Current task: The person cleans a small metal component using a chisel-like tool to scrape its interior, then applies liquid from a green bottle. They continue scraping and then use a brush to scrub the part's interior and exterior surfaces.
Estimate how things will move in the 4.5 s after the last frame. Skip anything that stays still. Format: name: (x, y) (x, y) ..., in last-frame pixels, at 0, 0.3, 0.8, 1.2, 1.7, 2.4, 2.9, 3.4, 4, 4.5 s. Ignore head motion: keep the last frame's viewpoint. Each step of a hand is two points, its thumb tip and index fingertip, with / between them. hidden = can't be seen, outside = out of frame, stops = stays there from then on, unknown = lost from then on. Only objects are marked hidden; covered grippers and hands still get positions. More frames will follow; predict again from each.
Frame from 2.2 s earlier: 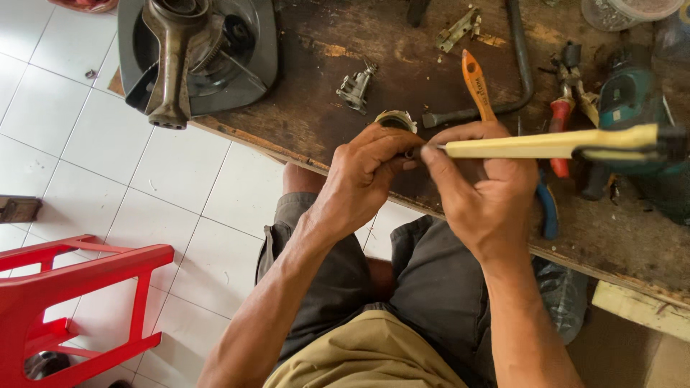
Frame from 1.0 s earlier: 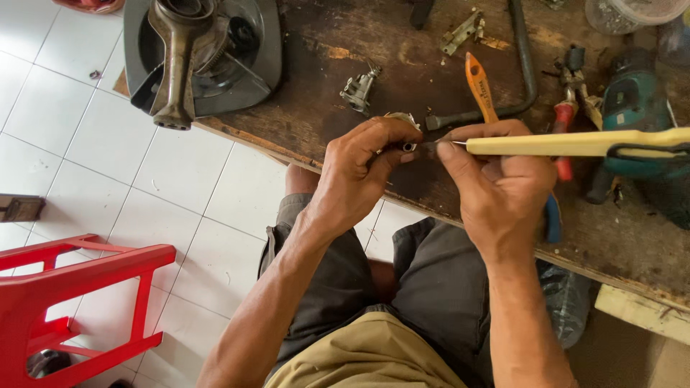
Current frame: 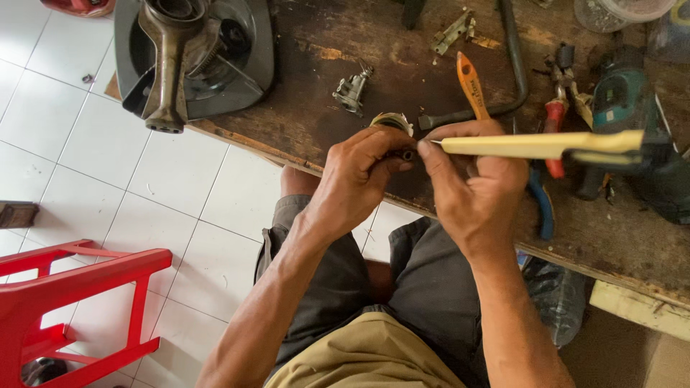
small brass valve component: (406, 155) (407, 151) (405, 149) (403, 151) (403, 151) (401, 143) (401, 150) (398, 146) (399, 150) (392, 140)
yellow utility knife: (542, 145) (547, 140) (546, 139) (547, 138) (534, 145) (533, 144) (546, 133) (555, 142) (546, 140) (565, 140)
left hand: (396, 155)/(415, 142) (400, 153)/(413, 141) (407, 157)/(409, 144) (408, 157)/(409, 140) (408, 159)/(407, 143) (404, 150)/(409, 134) (410, 157)/(407, 145) (413, 154)/(399, 144) (412, 160)/(402, 145) (406, 150)/(400, 139)
right hand: (424, 140)/(432, 141) (423, 146)/(430, 145) (426, 139)/(433, 141) (428, 135)/(437, 139) (419, 137)/(426, 141) (419, 142)/(426, 146) (422, 138)/(432, 139) (430, 140)/(442, 139) (426, 136)/(434, 141) (444, 141)/(450, 135)

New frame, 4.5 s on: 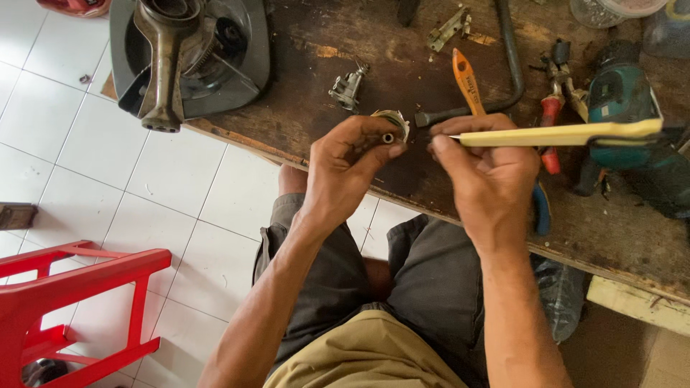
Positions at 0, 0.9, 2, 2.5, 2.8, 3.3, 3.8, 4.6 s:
small brass valve component: (387, 138) (382, 122) (374, 115) (397, 127) (396, 135) (391, 133) (386, 126) (376, 128)
yellow utility knife: (558, 136) (531, 104) stops
left hand: (402, 147)/(396, 136) (387, 126)/(383, 117) (363, 118)/(374, 98) (388, 132)/(391, 114) (399, 140)/(395, 116) (398, 142)/(393, 111) (386, 134)/(386, 102) (376, 134)/(373, 121)
right hand: (439, 138)/(445, 132) outside unknown

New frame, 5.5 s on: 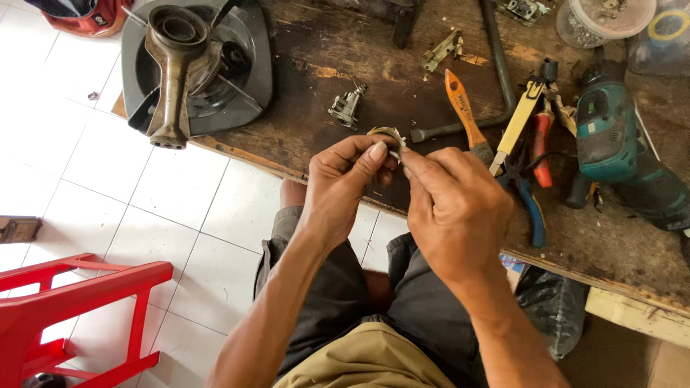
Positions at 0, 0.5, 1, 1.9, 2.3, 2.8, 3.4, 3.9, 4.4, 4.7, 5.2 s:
small brass valve component: (384, 149) (382, 143) (373, 139) (365, 131) (363, 135) (354, 138) (357, 138) (369, 140) (379, 150) (381, 157) (385, 157)
yellow utility knife: (517, 123) (517, 123) (517, 123) (517, 123) (520, 114) (522, 99) (515, 67) (509, 109) (485, 153) (488, 141) (504, 149)
slim metal chisel-like tool: (408, 163) (408, 160) (434, 146) (522, 118) hidden hidden hidden (518, 125) stops
left hand: (383, 150)/(394, 142) (377, 144)/(394, 137) (366, 143)/(382, 134) (361, 137)/(372, 122) (359, 142)/(364, 132) (350, 142)/(355, 124) (365, 152)/(362, 123) (380, 152)/(373, 123) (389, 160)/(389, 134) (386, 166)/(391, 141) (389, 168)/(395, 141)
right hand: (411, 159)/(401, 151) (415, 163)/(413, 152) (440, 150)/(441, 135) (526, 133)/(530, 106) (498, 153)/(519, 144) (514, 134)/(529, 112) (491, 126)/(500, 109) (437, 149)/(446, 133) (412, 153)/(413, 141) (412, 151)/(411, 139) (412, 155)/(417, 144)

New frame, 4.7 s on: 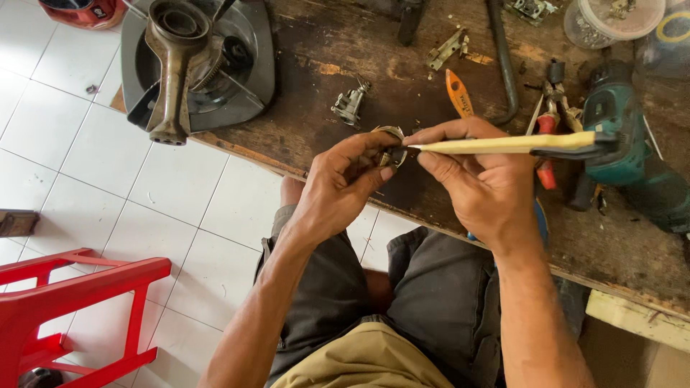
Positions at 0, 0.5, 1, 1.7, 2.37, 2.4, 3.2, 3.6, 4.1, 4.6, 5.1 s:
yellow utility knife: (505, 145) (522, 156) (516, 155) (528, 159) (519, 198) (514, 204) (463, 242) (475, 230) (475, 237) (459, 245) (466, 241)
right hand: (418, 152)/(418, 140) (419, 156)/(424, 145) (414, 155)/(421, 146) (422, 157)/(430, 150) (421, 165)/(430, 154) (420, 166)/(427, 155) (408, 178)/(412, 171) (414, 178)/(423, 165) (406, 173)/(416, 168) (402, 178)/(407, 175) (401, 177)/(406, 175)

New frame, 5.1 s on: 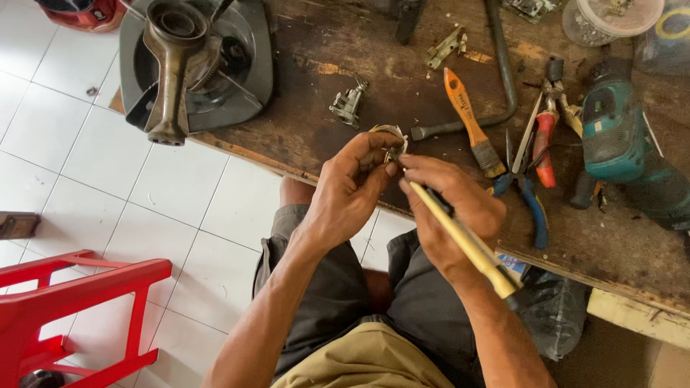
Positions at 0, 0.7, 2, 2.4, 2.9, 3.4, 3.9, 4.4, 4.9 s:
small brass valve component: (390, 155) (391, 155) (385, 157) (344, 141) (361, 140) (366, 137) (375, 145) (388, 142) (385, 141)
yellow utility knife: (460, 234) (461, 236) (503, 173) (524, 91) (489, 83) stops
orange-handled paintbrush: (471, 123) (471, 123) (471, 123) (471, 123) (463, 102) (484, 62) (408, 129) (440, 122) (432, 117)
left hand: (398, 162)/(406, 137) (395, 162)/(400, 135) (394, 163)/(394, 146) (363, 146)/(361, 131) (372, 144)/(370, 129) (372, 142)/(373, 127) (376, 152)/(382, 134) (387, 153)/(392, 136) (406, 169)/(388, 122)
right hand: (399, 175)/(404, 172) (397, 177)/(404, 172) (415, 158)/(425, 152) (458, 134)/(478, 109) (482, 115)/(504, 94) (463, 104)/(481, 103) (404, 140)/(408, 136) (431, 137)/(438, 132) (422, 135)/(428, 130)

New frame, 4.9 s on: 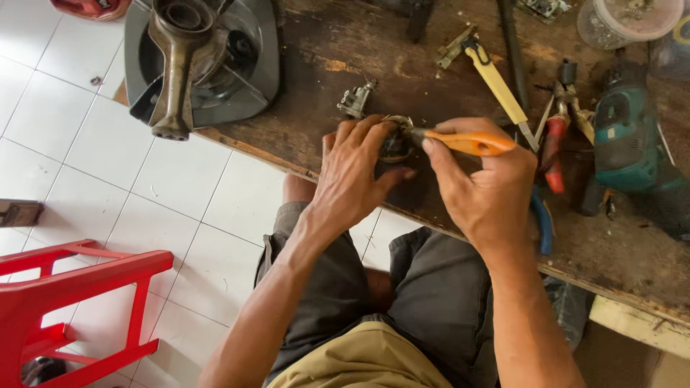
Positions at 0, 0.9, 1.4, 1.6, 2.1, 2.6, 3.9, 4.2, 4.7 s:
small brass valve component: (390, 143) (390, 152) (386, 158) (383, 159) (384, 156) hidden (383, 147) (384, 146) (389, 143)
orange-handled paintbrush: (453, 140) (432, 149) (433, 139) (421, 137) (441, 124) (463, 130) (415, 161) (426, 155) (491, 149)
left hand: (411, 172)/(394, 124) (381, 173)/(397, 136) (382, 177)/(373, 164) (384, 180)/(371, 164) (381, 171)/(375, 172) (387, 165)/(377, 155) (384, 138)/(363, 147) (381, 139)/(379, 141) (389, 148)/(386, 125)
right hand: (429, 139)/(435, 135) (408, 153)/(417, 147) (407, 141)/(415, 141) (399, 142)/(409, 146) (416, 132)/(419, 137) (436, 131)/(437, 136) (394, 158)/(394, 146) (405, 156)/(407, 147) (449, 141)/(455, 138)

